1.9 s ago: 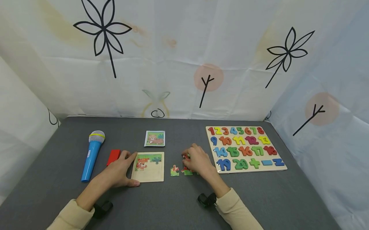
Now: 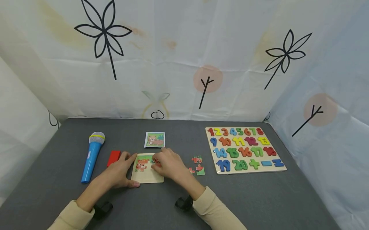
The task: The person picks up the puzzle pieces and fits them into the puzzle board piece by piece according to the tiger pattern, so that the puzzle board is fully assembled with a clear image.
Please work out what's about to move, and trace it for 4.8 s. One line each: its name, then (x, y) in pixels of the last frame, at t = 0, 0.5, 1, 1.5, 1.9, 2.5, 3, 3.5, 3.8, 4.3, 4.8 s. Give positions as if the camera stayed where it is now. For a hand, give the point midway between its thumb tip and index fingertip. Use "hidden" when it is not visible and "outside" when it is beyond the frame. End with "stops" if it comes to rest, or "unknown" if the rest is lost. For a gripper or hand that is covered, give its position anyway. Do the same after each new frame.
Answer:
orange tiger body puzzle piece: (155, 161) (146, 165) (148, 166) stops
right hand: (151, 165) (143, 168) (145, 168) (146, 168) (146, 169) (155, 165) (175, 161) (191, 160) (193, 161) (193, 161) (189, 159)

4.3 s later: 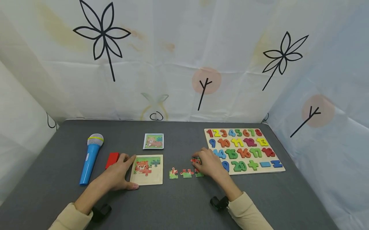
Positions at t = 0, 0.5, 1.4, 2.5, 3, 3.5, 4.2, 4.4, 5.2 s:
orange and teal tiger tail puzzle piece: (195, 160) (193, 159) (169, 157) (156, 167) stops
right hand: (192, 162) (188, 160) (164, 157) (150, 169) (150, 170) (160, 166) (168, 173) stops

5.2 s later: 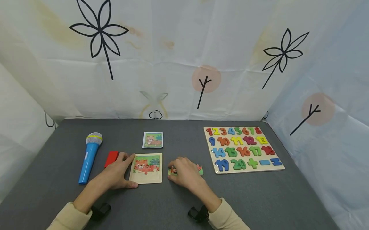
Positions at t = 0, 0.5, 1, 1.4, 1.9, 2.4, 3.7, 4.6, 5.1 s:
green corner puzzle piece with front paw: (172, 171) (171, 170) (156, 171) (142, 174) (138, 174) stops
right hand: (167, 174) (165, 172) (151, 172) (138, 175) (133, 176) (136, 176) (135, 177) (167, 167) (182, 170)

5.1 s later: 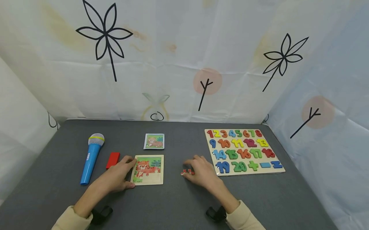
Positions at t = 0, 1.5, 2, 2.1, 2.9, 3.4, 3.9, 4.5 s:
green edge puzzle piece with tiger legs: (187, 172) (179, 172) (161, 173) (156, 173) (147, 177) stops
right hand: (183, 171) (174, 173) (156, 175) (151, 175) (143, 178) (142, 180) (146, 177) (173, 170)

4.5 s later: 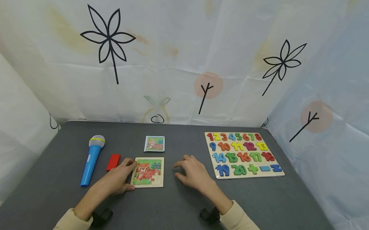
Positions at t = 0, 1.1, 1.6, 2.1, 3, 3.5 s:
green corner puzzle piece with hind leg: hidden (200, 174) (199, 174) (198, 172) (162, 175) (156, 178)
right hand: (174, 172) (195, 178) (194, 177) (193, 175) (157, 177) (150, 180)

